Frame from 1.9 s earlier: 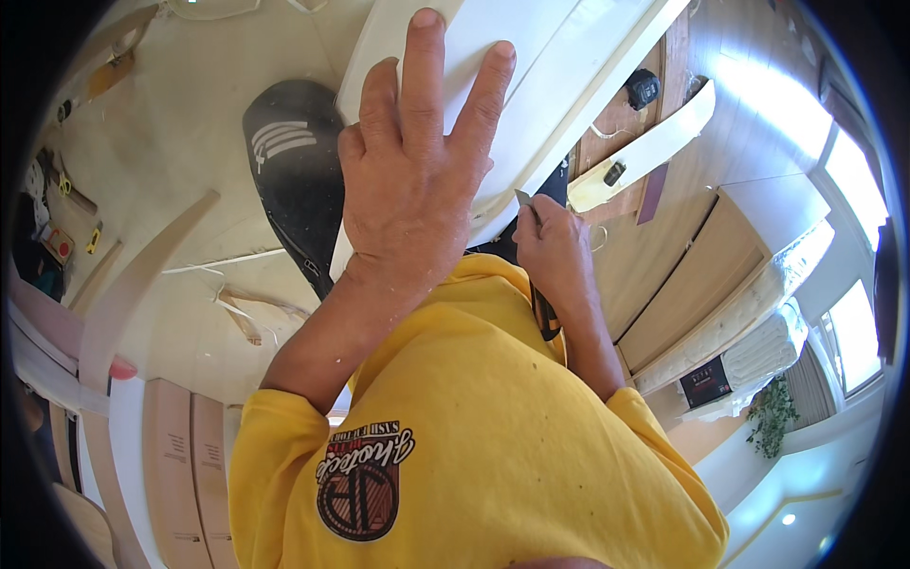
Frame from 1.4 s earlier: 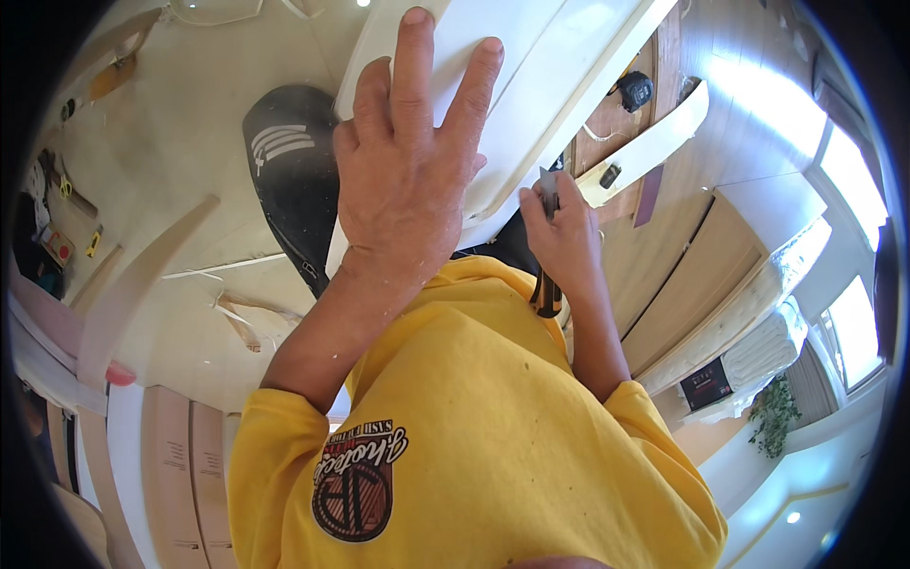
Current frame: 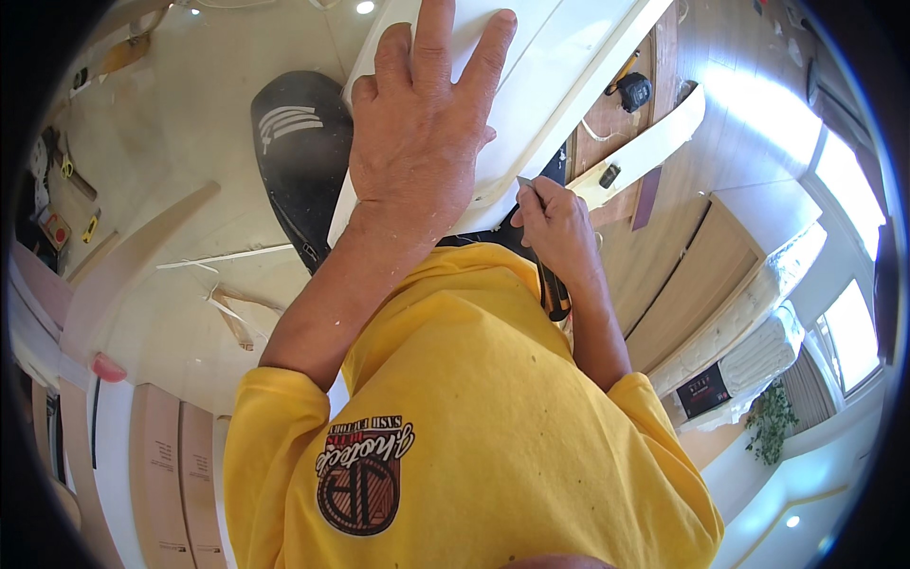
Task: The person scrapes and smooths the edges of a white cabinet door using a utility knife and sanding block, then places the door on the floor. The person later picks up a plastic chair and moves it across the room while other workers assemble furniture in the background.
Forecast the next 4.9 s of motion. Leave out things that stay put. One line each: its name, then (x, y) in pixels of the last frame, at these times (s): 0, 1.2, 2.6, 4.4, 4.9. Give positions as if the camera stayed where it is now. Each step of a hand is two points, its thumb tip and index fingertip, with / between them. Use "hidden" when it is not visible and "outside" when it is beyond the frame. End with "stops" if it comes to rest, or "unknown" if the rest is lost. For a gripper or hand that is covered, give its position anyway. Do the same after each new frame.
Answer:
white cabinet door: (523, 50) (527, 43) (531, 31) outside outside
yellow and black utility knife: (546, 256) (544, 259) (532, 262) (549, 95) (616, 92)
left hand: (470, 138)/(499, 29) (473, 128)/(504, 24) (482, 132)/(518, 27) (301, 85)/(312, 82) (375, 38)/(362, 31)
right hand: (526, 190)/(526, 206) (524, 194)/(525, 212) (513, 197)/(513, 213) (492, 34)/(521, 22) (556, 10)/outside

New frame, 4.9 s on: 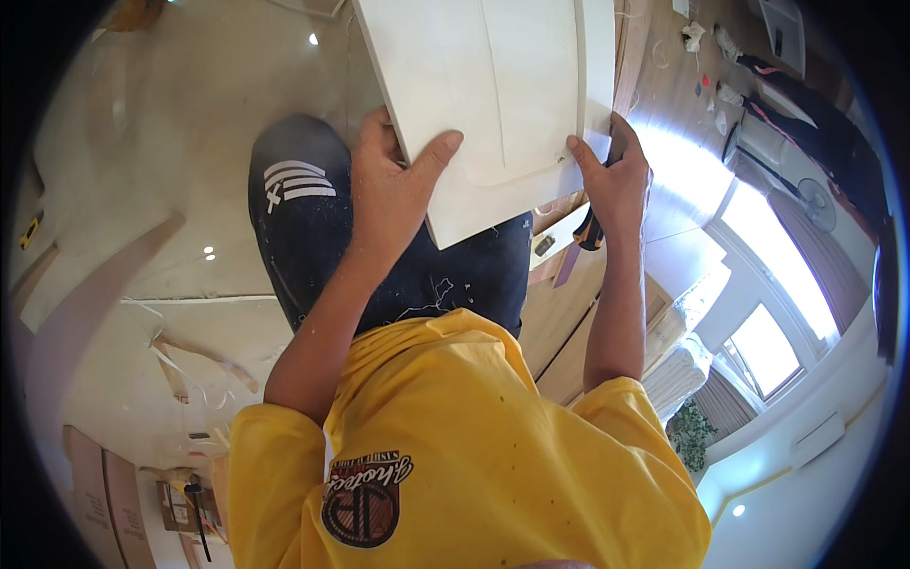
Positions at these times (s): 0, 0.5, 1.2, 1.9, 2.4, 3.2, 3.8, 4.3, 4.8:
white cabinet door: (486, 57) (487, 33) outside outside (483, 38) (491, 61) (491, 63) (492, 61) (500, 62)
yellow and black utility knife: (600, 206) (603, 190) hidden hidden (595, 214) (609, 236) (605, 220) (602, 223) (600, 231)
left hand: (456, 132)/(425, 109) (513, 164)/(528, 133) (483, 172)/(504, 144) (509, 151)/(531, 113) (526, 166)/(542, 127) (530, 175)/(544, 133) (531, 178)/(544, 134) stops
right hand: (577, 136)/(615, 118) (579, 139)/(608, 119) (539, 139)/(563, 127) (547, 157)/(579, 135) (571, 171)/(600, 156) (590, 182)/(590, 185) (585, 175)/(584, 173) stops

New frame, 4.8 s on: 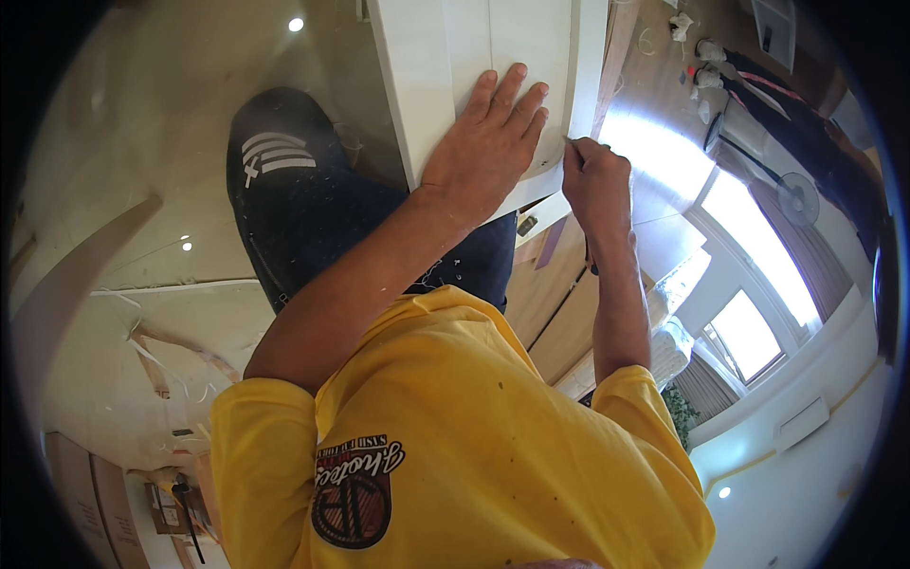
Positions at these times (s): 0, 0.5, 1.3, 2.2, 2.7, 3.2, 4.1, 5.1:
yellow and black utility knife: (587, 206) (595, 202) (592, 209) (593, 204) (593, 212) (590, 218) (580, 225) (592, 190)
right hand: (571, 149)/(573, 151) (574, 149)/(574, 145) (574, 151)/(575, 153) (577, 145)/(575, 144) (578, 155)/(576, 159) (574, 152)/(575, 156) (574, 161)/(572, 170) (569, 139)/(586, 142)

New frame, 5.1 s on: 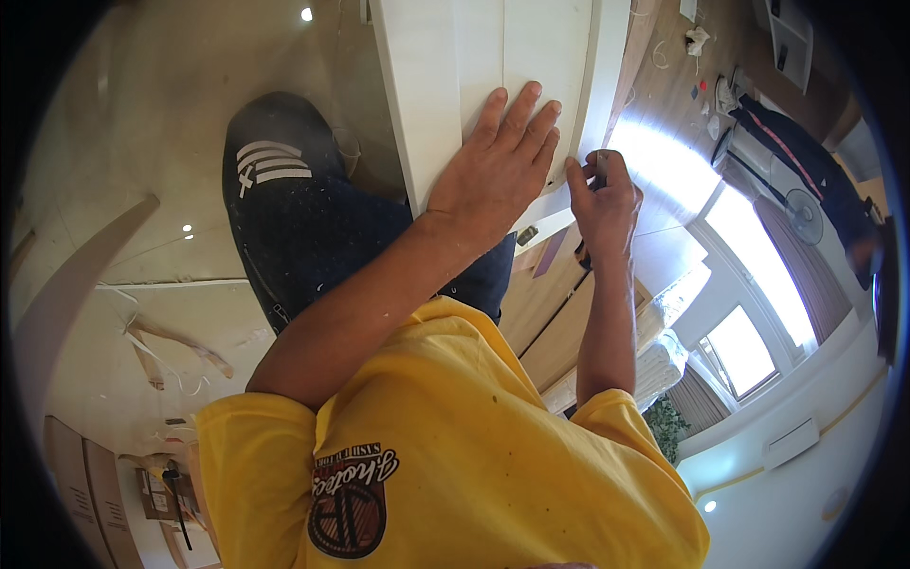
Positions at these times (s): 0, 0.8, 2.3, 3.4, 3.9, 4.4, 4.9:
white cabinet door: (500, 46) (489, 45) outside (438, 17) (449, 87) (468, 105) (475, 119)
small dark sanding block: (526, 235) (526, 235) (526, 235) (536, 223) (539, 238) (520, 212) (516, 223)
left hand: (527, 168)/(546, 131) (525, 169)/(544, 126) (469, 155)/(492, 108) (365, 152)/(307, 116) (419, 218)/(314, 161) (436, 222)/(345, 148) (447, 226)/(381, 142)
right hand: (574, 159)/(591, 163) (571, 149)/(580, 140) (531, 206)/(533, 201) (517, 211)/(516, 214) (525, 220)/(527, 203) (509, 196)/(514, 190) (507, 204)/(514, 203)

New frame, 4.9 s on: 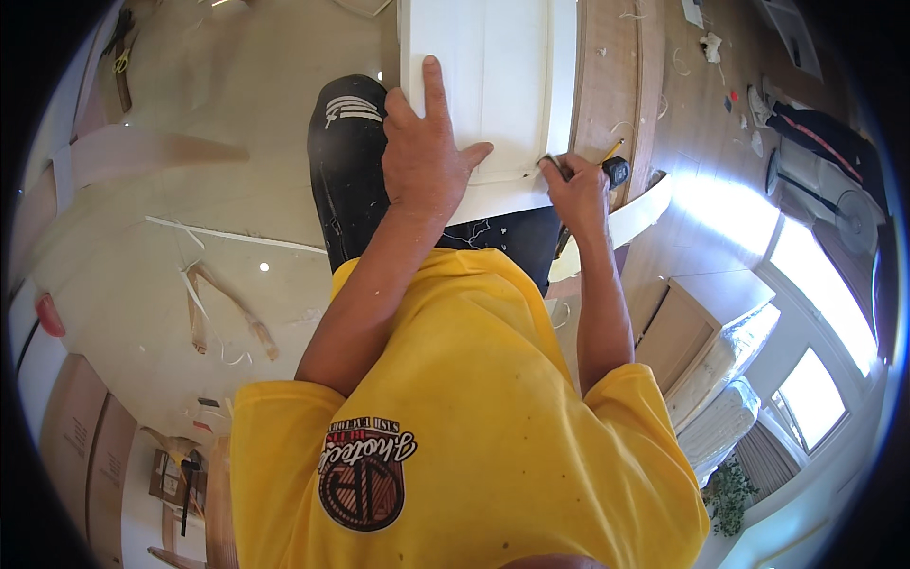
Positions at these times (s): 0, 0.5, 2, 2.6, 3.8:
white cabinet door: (489, 50) (495, 51) (507, 48) (508, 24) (507, 40)
left hand: (485, 150)/(425, 63) (488, 150)/(434, 63) (497, 148)/(449, 58) (495, 146)/(448, 59) (501, 147)/(461, 59)

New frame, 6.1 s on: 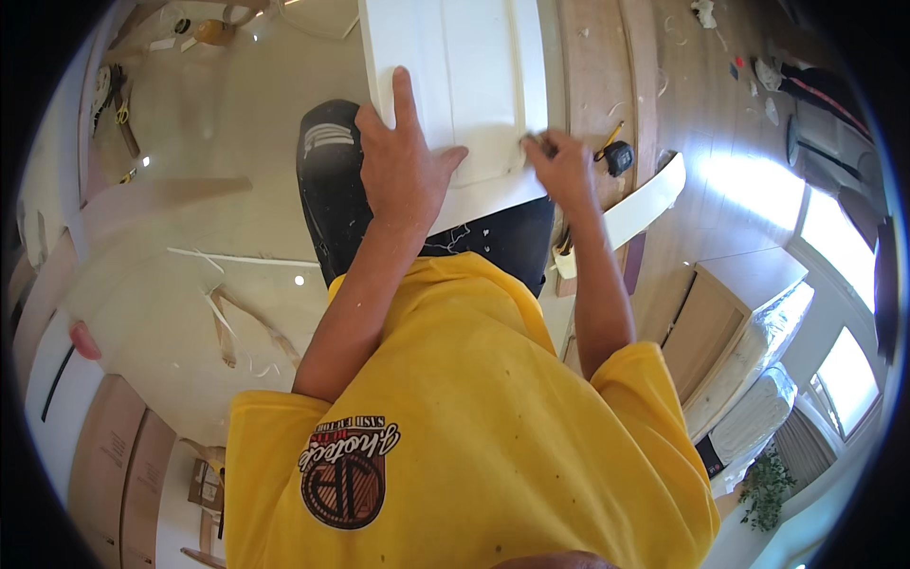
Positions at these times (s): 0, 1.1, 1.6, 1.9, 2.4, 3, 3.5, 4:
white cabinet door: (455, 50) (451, 39) (452, 38) (455, 35) (454, 39) (443, 5) outside outside
small dark sanding block: (542, 145) (542, 145) (542, 158) (533, 148) (540, 135) (532, 156) (527, 10) outside
left hand: (460, 154)/(396, 73) (456, 144)/(392, 65) (461, 143)/(398, 68) (463, 143)/(401, 66) (467, 145)/(413, 67) (443, 144)/(388, 72) (459, 148)/(389, 79) (428, 151)/(330, 103)
right hand: (522, 153)/(534, 159) (519, 145)/(543, 131) (527, 140)/(539, 130) (523, 143)/(534, 135) (522, 128)/(538, 132) (511, 157)/(524, 153) (508, 7)/(523, 7) outside

